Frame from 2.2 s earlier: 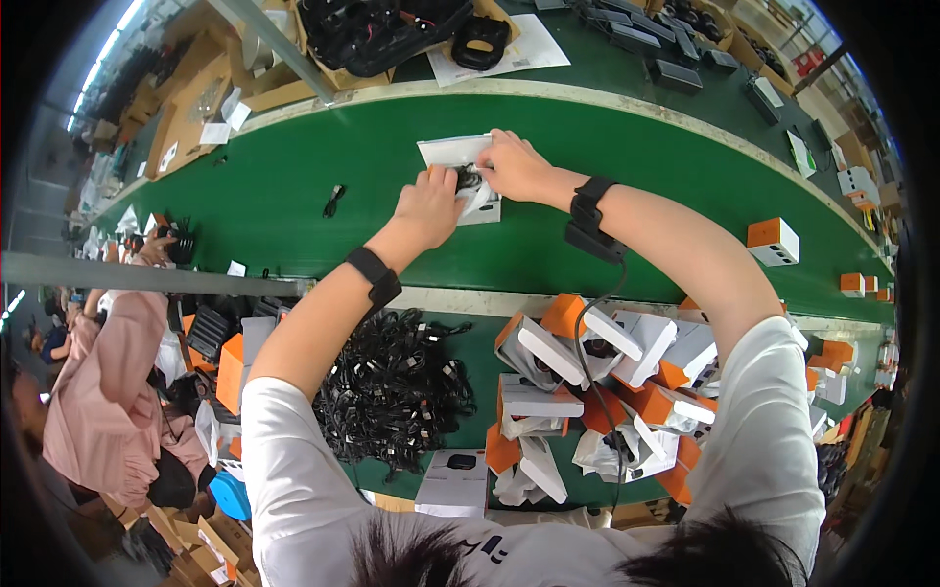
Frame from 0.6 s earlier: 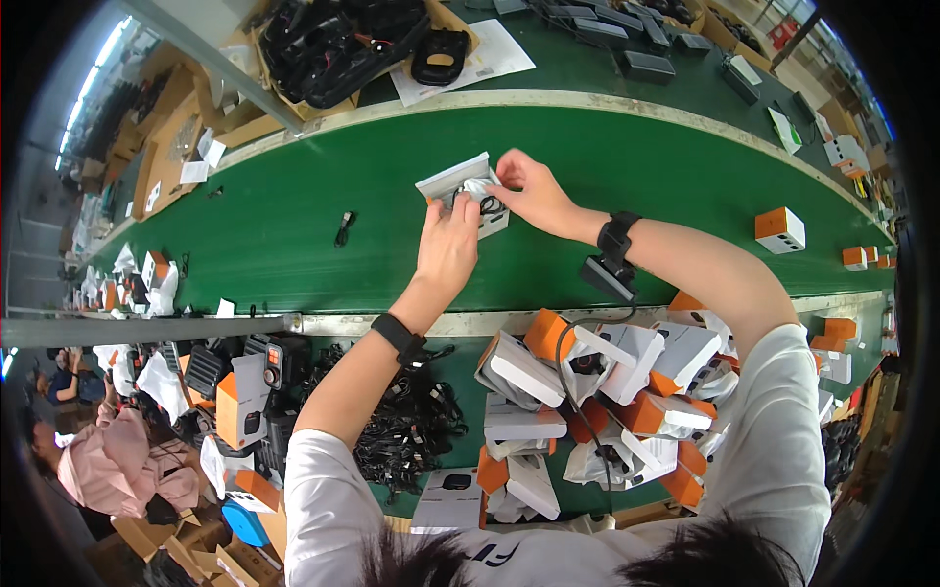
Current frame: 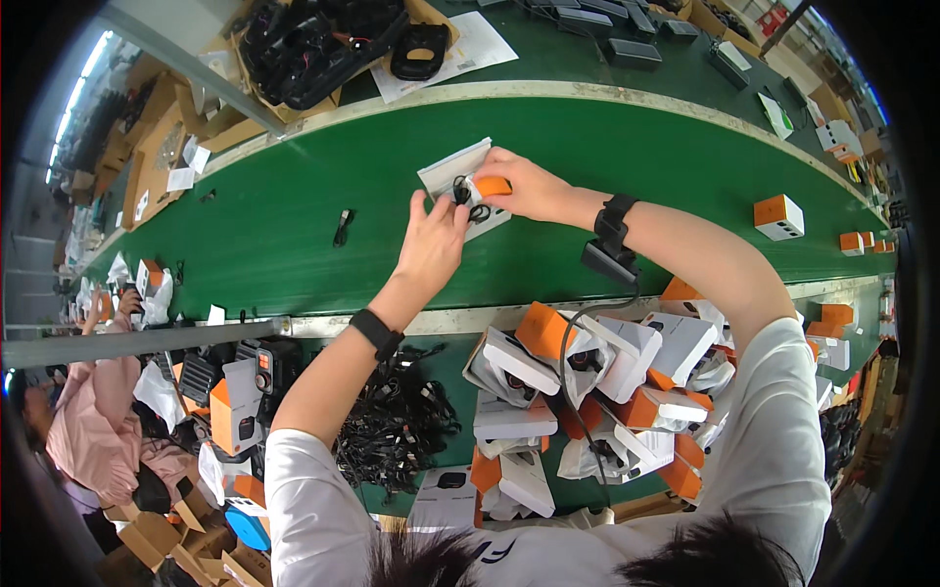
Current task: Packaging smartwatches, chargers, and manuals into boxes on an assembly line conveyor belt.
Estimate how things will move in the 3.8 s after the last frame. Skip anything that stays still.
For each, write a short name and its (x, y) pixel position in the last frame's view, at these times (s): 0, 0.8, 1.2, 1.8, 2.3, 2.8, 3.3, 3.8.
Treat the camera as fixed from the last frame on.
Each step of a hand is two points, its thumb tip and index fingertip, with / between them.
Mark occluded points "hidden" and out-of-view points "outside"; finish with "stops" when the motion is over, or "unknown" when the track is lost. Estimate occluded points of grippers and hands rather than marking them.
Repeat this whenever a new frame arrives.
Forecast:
white and orange smartwatch box: (467, 191) (492, 195) (492, 186) (516, 192) (526, 196) (541, 193) (550, 193) (556, 191)
coiled black charging cable: (476, 211) (481, 206) (503, 222) (512, 225) (510, 205) (540, 228) (561, 238) (555, 233)
left hand: (461, 228)/(458, 219) (475, 219)/(473, 206) (503, 236)/(502, 224) (503, 228)/(505, 219) (512, 216)/(504, 205) (529, 232)/(534, 226) (548, 242)/(549, 234) (553, 238)/(551, 228)
right hand: (487, 199)/(481, 183) (522, 214)/(515, 191) (530, 212)/(527, 191) (545, 208)/(557, 185) (557, 197)/(543, 176) (576, 200)/(564, 191) (587, 211)/(583, 201) (582, 214)/(569, 201)

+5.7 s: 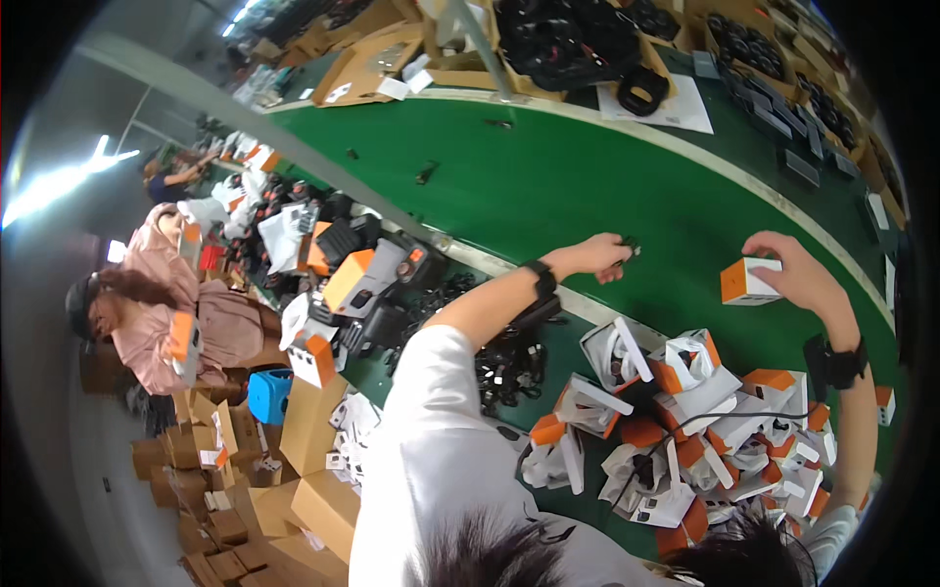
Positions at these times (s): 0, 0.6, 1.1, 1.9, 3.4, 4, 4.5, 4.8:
white and orange smartwatch box: (750, 280) outside stops
coiled black charging cable: (629, 249) (427, 331) (421, 346) (411, 389) (502, 434) hidden hidden hidden
white and orange smartwatch box: (489, 439) (489, 439) (489, 439) (489, 439) (498, 433) (498, 413) (494, 425) (498, 427)
left hand: (627, 253)/(619, 259) (434, 340)/(427, 326) (433, 355)/(425, 345) (420, 382)/(422, 385) (486, 446)/(491, 435) (496, 426)/(503, 423) (506, 437)/(512, 428) (501, 440)/(513, 434)
right hand: (759, 273)/(752, 254) (711, 429)/(692, 388) outside/(687, 573) (528, 553)/(532, 532) (521, 450)/(520, 440) (516, 433)/(514, 424) (516, 448)/(512, 435) (522, 449)/(528, 435)

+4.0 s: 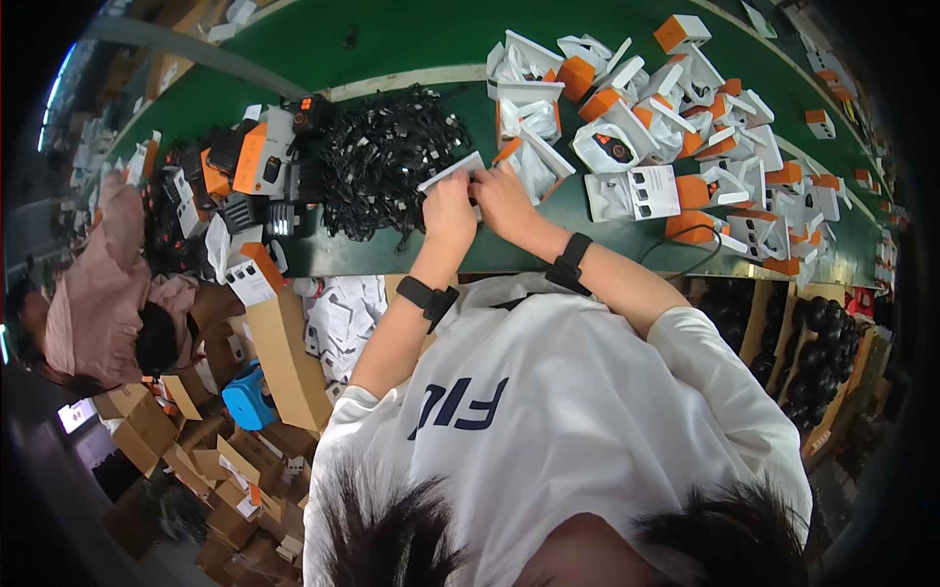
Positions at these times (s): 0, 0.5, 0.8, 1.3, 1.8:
left hand: (461, 193)/(465, 187) (476, 203)/(476, 188) (474, 212)/(481, 197) (459, 225)/(466, 205) (455, 225)/(452, 212)
right hand: (483, 198)/(475, 193) (492, 204)/(480, 191) (498, 198)/(495, 177) (488, 218)/(481, 204) (490, 217)/(481, 201)

